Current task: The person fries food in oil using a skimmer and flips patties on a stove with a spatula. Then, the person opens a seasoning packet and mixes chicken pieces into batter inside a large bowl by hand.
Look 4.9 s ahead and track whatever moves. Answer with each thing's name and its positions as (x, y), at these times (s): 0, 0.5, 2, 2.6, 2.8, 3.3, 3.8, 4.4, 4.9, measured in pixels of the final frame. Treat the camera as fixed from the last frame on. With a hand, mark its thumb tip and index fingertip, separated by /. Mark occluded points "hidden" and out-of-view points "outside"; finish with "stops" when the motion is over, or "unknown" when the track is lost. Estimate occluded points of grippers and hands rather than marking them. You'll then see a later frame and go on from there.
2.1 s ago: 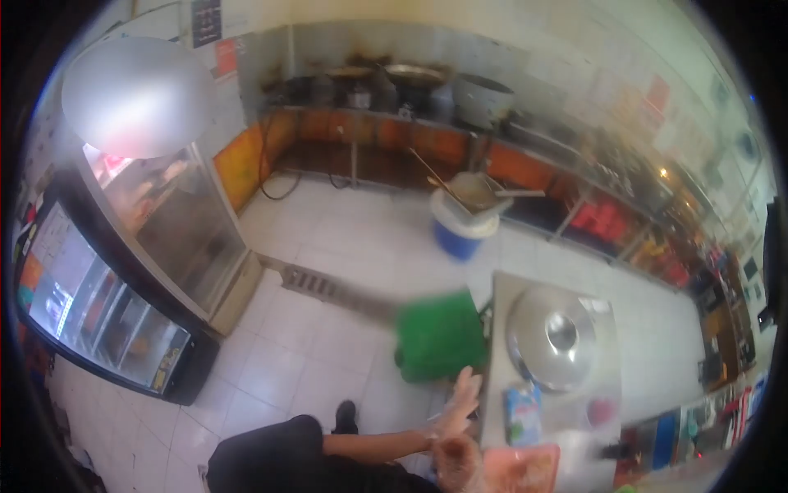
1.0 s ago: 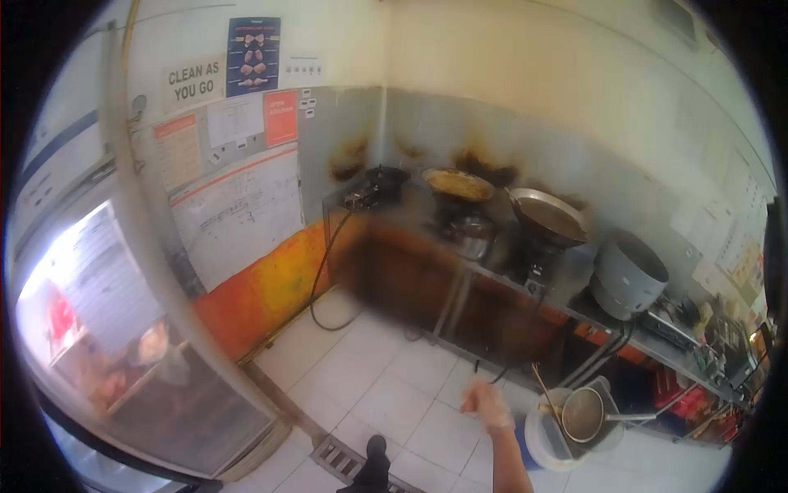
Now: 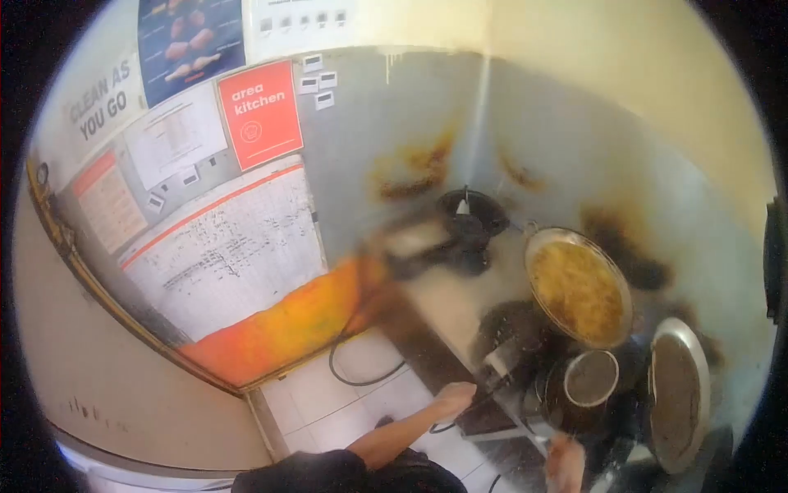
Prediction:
small wire mesh skimmer: (590, 380) (636, 350) (564, 313) (591, 270) (590, 264) (605, 259) (592, 289) (621, 273) (591, 303)
left hand: (468, 398)/(465, 394) (477, 380)/(478, 386) (359, 363)/(359, 369) (354, 396)/(351, 392) (355, 399)/(351, 397) (357, 389)/(353, 392) (354, 401)/(348, 402) (359, 373)/(358, 377) (346, 406)/(342, 407)
right hand: (556, 441)/(552, 438) (599, 413)/(608, 410) (585, 318)/(585, 319) (605, 287)/(609, 287) (607, 296)/(609, 289) (624, 282)/(624, 287) (594, 317)/(609, 299) (629, 298)/(633, 302) (610, 319)/(609, 319)

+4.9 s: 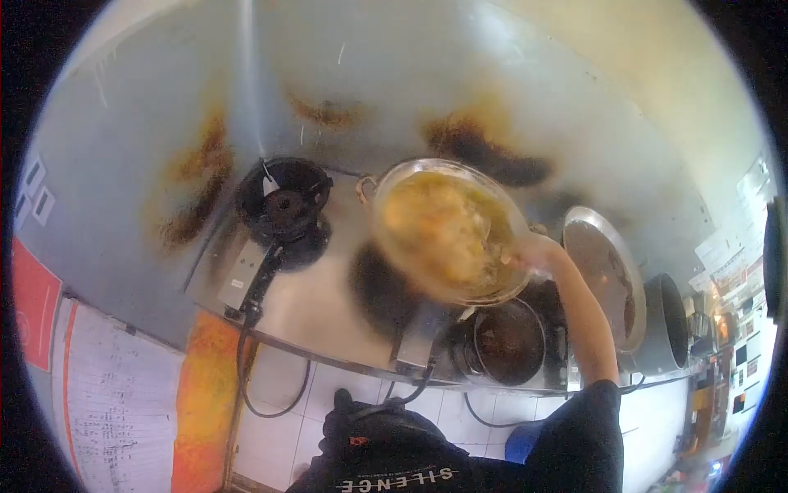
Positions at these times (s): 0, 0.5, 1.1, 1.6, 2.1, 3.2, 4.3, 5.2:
small wire mesh skimmer: (474, 234) (462, 198) (482, 216) (489, 251) (455, 276) (485, 241) (455, 238) (479, 212)
left hand: (313, 459)/(310, 463) (285, 427)/(288, 432) (311, 453)/(305, 455) (308, 449)/(304, 450) (309, 449)/(305, 449) (313, 451)/(309, 451) (309, 458)/(302, 456) (308, 456)/(304, 456)
right hand: (516, 262)/(515, 261) (511, 254)/(508, 247) (525, 270)/(536, 238) (540, 280)/(542, 278) (505, 292)/(499, 301) (539, 296)/(543, 271) (506, 258)/(503, 259) (537, 289)/(552, 252)

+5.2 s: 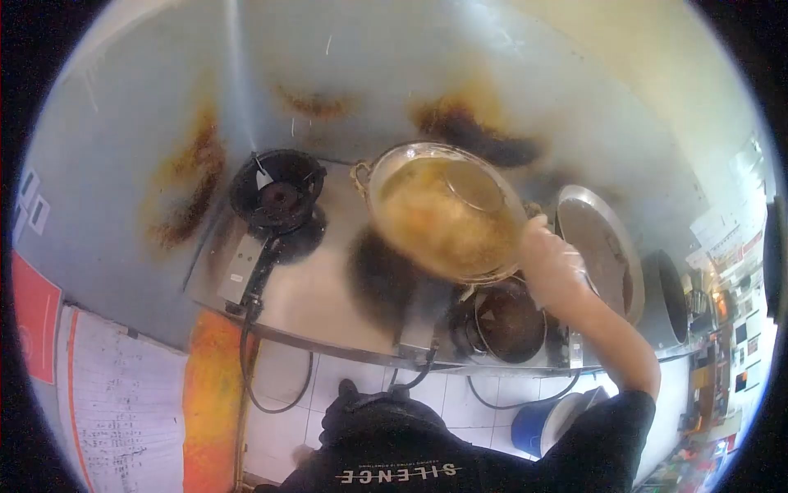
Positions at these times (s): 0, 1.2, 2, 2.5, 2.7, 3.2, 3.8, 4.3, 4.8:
small wire mesh skimmer: (474, 189) (445, 197) (451, 181) (423, 196) (421, 192) (430, 196) (435, 203) (434, 193) (423, 229)
left hand: (317, 448)/(313, 448) (306, 438)/(300, 439) (304, 439)/(300, 439) (301, 423)/(297, 422) (289, 412)/(292, 415) (307, 445)/(302, 447) (298, 439)/(292, 440) (290, 425)/(285, 425) (302, 435)/(295, 436)
right hand: (536, 262)/(548, 225) (502, 243)/(505, 243) (512, 242)/(512, 239) (473, 281)/(492, 251) (467, 266)/(479, 232) (494, 239)/(494, 235) (505, 250)/(507, 246) (500, 221)/(502, 219) (491, 275)/(491, 286)

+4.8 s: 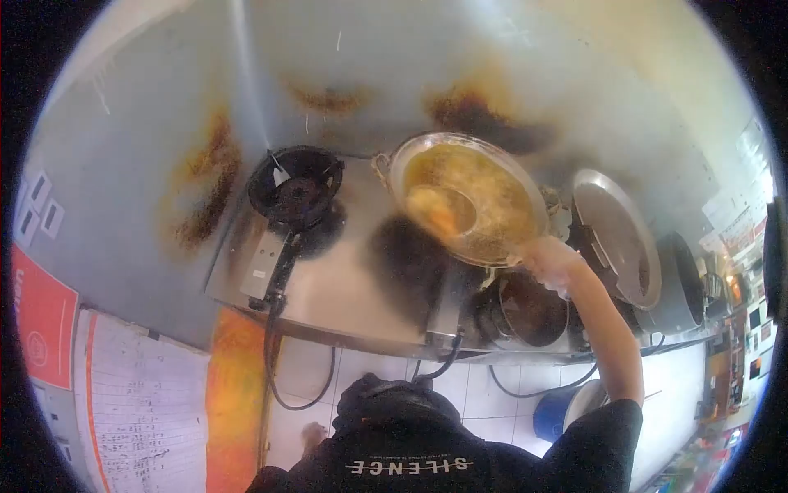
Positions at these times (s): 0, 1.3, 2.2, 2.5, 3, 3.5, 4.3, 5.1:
small wire mesh skimmer: (448, 213) (456, 170) (453, 174) (457, 175) (456, 192) (515, 189) (637, 225) (604, 261)
cluster of orange fried nuggets: hidden hidden hidden hidden hidden (625, 283) (625, 283) (626, 267)
left hand: (328, 429)/(321, 431) (329, 437)/(325, 439) (337, 438)/(332, 439) (330, 432)/(326, 432) (329, 426)/(324, 425) (329, 407)/(324, 404) (355, 411)/(353, 406) (429, 429)/(426, 425)
right hand: (517, 255)/(517, 266) (512, 214)/(512, 208) (515, 222)/(515, 219) (528, 227)/(527, 226) (527, 249)/(528, 246) (570, 291)/(572, 289) (669, 294)/(667, 298) (672, 315)/(666, 313)

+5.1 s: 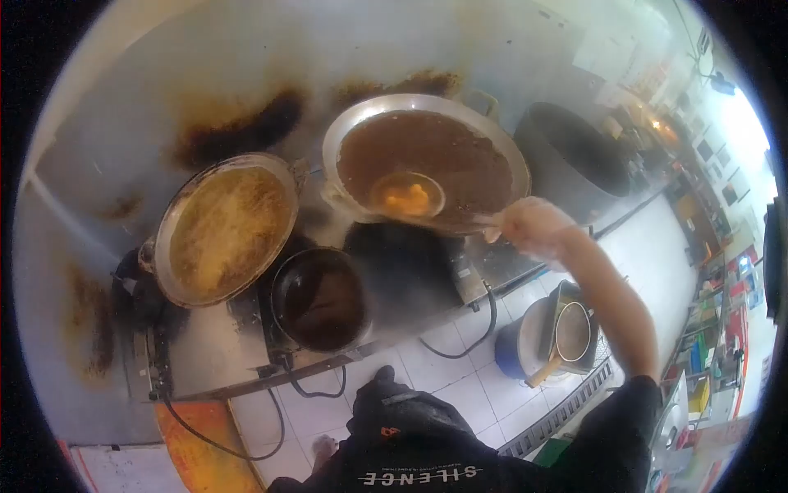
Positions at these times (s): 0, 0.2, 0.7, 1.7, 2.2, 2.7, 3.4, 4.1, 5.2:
small wire mesh skimmer: (408, 197) (402, 185) (417, 157) (578, 286) (568, 335) stops
cluster of orange fried nuggets: (405, 198) (401, 184) (419, 162) (579, 291) (568, 339) stops
left hand: (338, 442)/(335, 439) (333, 429)/(331, 425) (339, 414)/(338, 411) (408, 418)/(406, 418) (462, 387)/(457, 385) unknown
right hand: (509, 232)/(499, 234) (492, 239)/(481, 242) (480, 237)/(474, 227) (618, 358)/(609, 358) (559, 367)/(558, 368) unknown

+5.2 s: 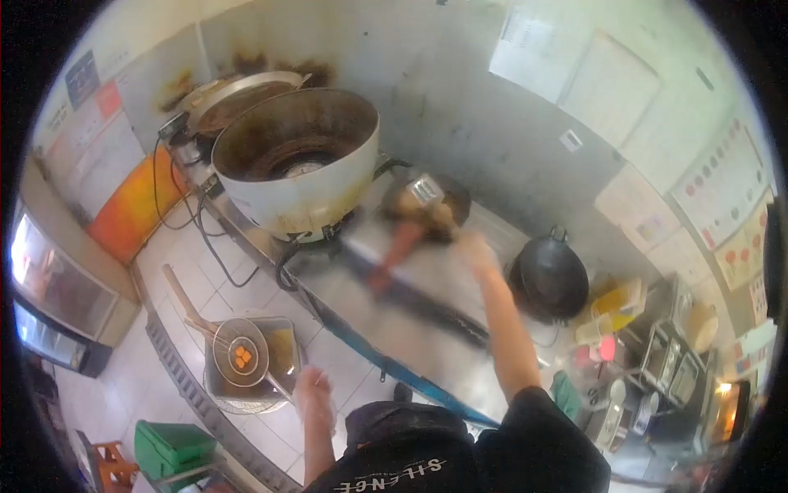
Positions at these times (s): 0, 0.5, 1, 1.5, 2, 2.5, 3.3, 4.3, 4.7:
slotted metal spatula: (427, 192) (453, 199) (455, 204) (443, 199) (429, 207) (441, 190) (427, 200) (434, 183) (415, 202)
left hand: (310, 368)/(314, 370) (320, 343)/(322, 346) (301, 334)/(302, 341) (297, 342)/(299, 346) (304, 380)/(305, 384) (320, 406)/(317, 408) (317, 406)/(316, 409) (325, 442)/(327, 444) outside
right hand: (453, 239)/(456, 238) (508, 200)/(509, 205) (505, 183)/(514, 190) (512, 189)/(519, 198) (497, 209)/(504, 214) (488, 196)/(496, 205) (494, 204)/(502, 212) (477, 216)/(482, 227) (455, 243)/(462, 252)

